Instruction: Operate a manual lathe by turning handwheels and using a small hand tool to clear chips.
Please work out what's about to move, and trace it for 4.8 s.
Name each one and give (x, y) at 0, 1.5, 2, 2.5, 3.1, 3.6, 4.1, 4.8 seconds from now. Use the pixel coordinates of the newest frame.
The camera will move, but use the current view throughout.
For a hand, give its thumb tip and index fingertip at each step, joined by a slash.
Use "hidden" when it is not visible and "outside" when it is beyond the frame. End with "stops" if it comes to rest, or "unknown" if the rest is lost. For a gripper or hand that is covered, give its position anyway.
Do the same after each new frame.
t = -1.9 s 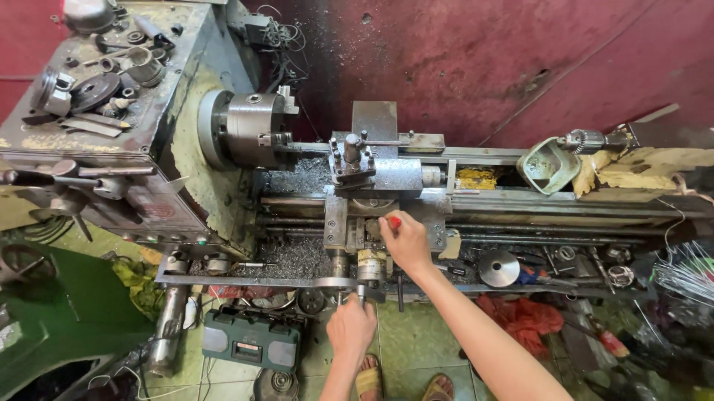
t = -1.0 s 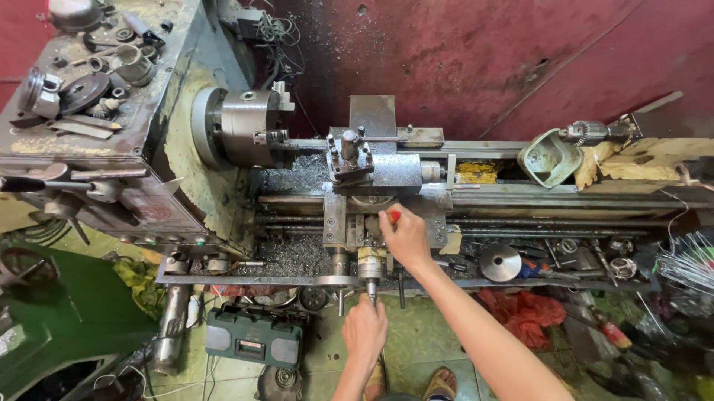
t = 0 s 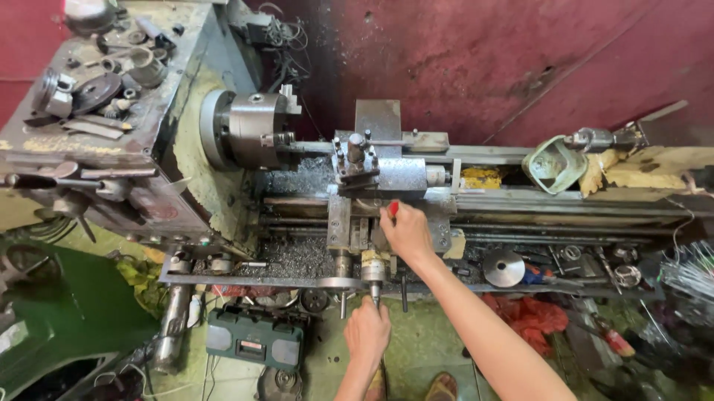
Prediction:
red-handled chip brush: (389, 214) (392, 240) (394, 250) (399, 255) (414, 249) (419, 253) (399, 250) (378, 231)
right hand: (383, 211)/(390, 226) (384, 238)/(393, 249) (388, 250)/(393, 252) (389, 256)/(394, 257) (406, 246)/(408, 249) (409, 247)/(409, 254) (392, 248)/(397, 252) (367, 232)/(366, 229)

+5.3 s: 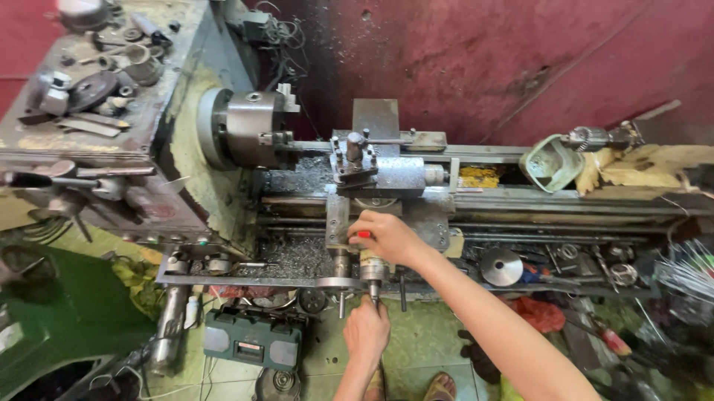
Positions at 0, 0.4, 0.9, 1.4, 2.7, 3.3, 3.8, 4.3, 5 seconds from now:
red-handled chip brush: (360, 235) (353, 254) (353, 254) (356, 255) (406, 255) (403, 249) (383, 247) (389, 241) (386, 241)
left hand: (379, 305)/(372, 310) (379, 304)/(371, 311) (379, 305)/(372, 311) (379, 305)/(372, 310) (381, 304)/(372, 312) (379, 305)/(372, 312) (379, 304)/(372, 312) (365, 306)/(358, 312) (387, 300)/(379, 312)
right hand: (352, 241)/(350, 235) (348, 268)/(352, 266) (348, 264)/(348, 263) (350, 265)/(351, 260) (397, 255)/(399, 256) (392, 250)/(391, 250) (374, 249)/(374, 248) (380, 244)/(385, 245) (378, 242)/(379, 241)

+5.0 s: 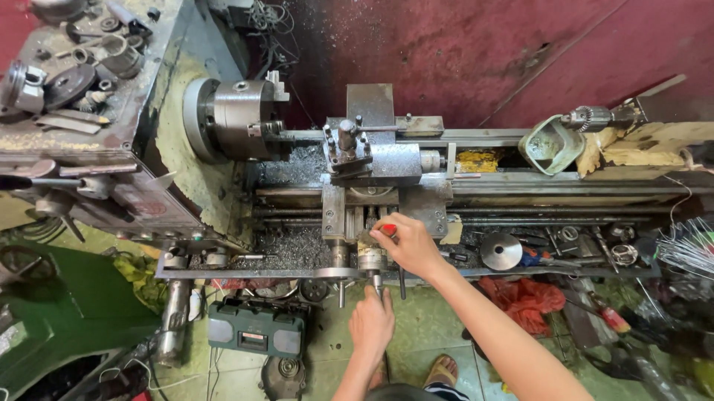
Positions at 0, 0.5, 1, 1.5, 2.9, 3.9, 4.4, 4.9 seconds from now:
red-handled chip brush: (382, 231) (402, 231) (382, 234) (389, 233) (417, 213) (398, 213) (368, 224) (368, 231)
left hand: (385, 290)/(378, 302) (386, 290)/(377, 301) (385, 290)/(378, 303) (385, 290)/(378, 302) (389, 284)/(394, 306) (390, 280)/(388, 309) stops
right hand: (374, 232)/(375, 231) (394, 233)/(400, 236) (375, 239)/(376, 240) (383, 235)/(387, 234) (409, 207)/(408, 214) (390, 210)/(395, 221) (355, 224)/(361, 228) (358, 231)/(360, 232)

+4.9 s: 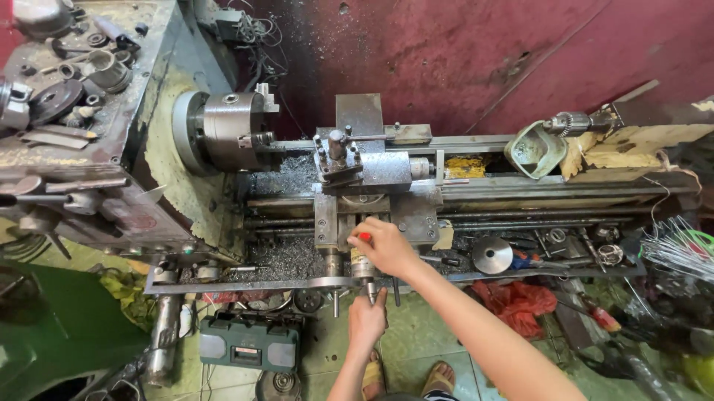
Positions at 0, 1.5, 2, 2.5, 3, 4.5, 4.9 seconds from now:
red-handled chip brush: (360, 238) (386, 221) (393, 218) (380, 223) (383, 214) (384, 221) (398, 214)
right hand: (350, 239)/(352, 240) (378, 214)/(378, 226) (391, 209)/(389, 224) (374, 216)/(379, 228) (376, 206)/(380, 216) (374, 215)/(378, 227) (390, 207)/(389, 220)

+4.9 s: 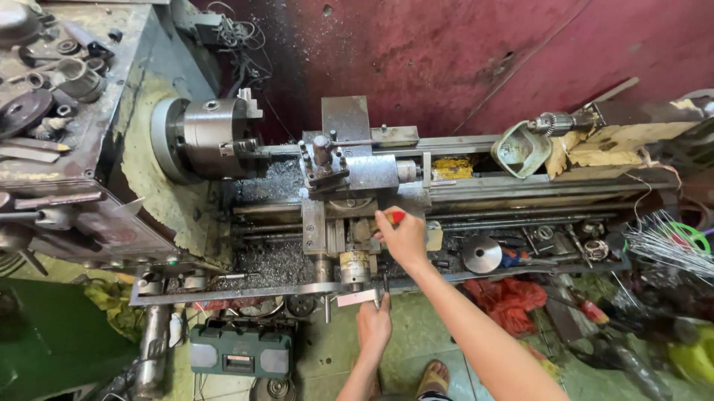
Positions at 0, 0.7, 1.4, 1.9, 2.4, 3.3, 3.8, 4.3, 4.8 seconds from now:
red-handled chip brush: (386, 222) (363, 219) (364, 209) (357, 219) (360, 215) (362, 221) (363, 211) (358, 226) (363, 215)
right hand: (378, 215)/(377, 228) (355, 222)/(357, 220) (357, 209)/(366, 222) (350, 217)/(361, 232) (354, 212)/(361, 222) (355, 218)/(366, 230) (356, 208)/(364, 216) (351, 226)/(364, 236) (356, 213)/(363, 219)

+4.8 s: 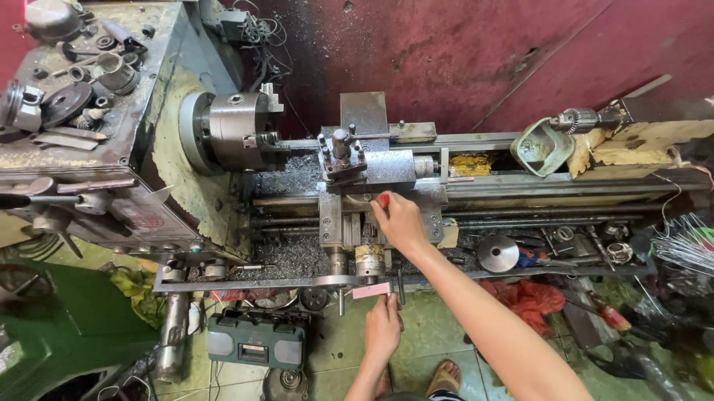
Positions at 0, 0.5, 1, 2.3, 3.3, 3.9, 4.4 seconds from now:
left hand: (392, 295)/(398, 309) (394, 302)/(386, 303) stops
right hand: (373, 204)/(379, 210) (373, 209)/(380, 217) (371, 209)/(380, 218) (373, 203)/(380, 213) (366, 215)/(381, 229) (372, 205)/(377, 214) (367, 205)/(380, 213)

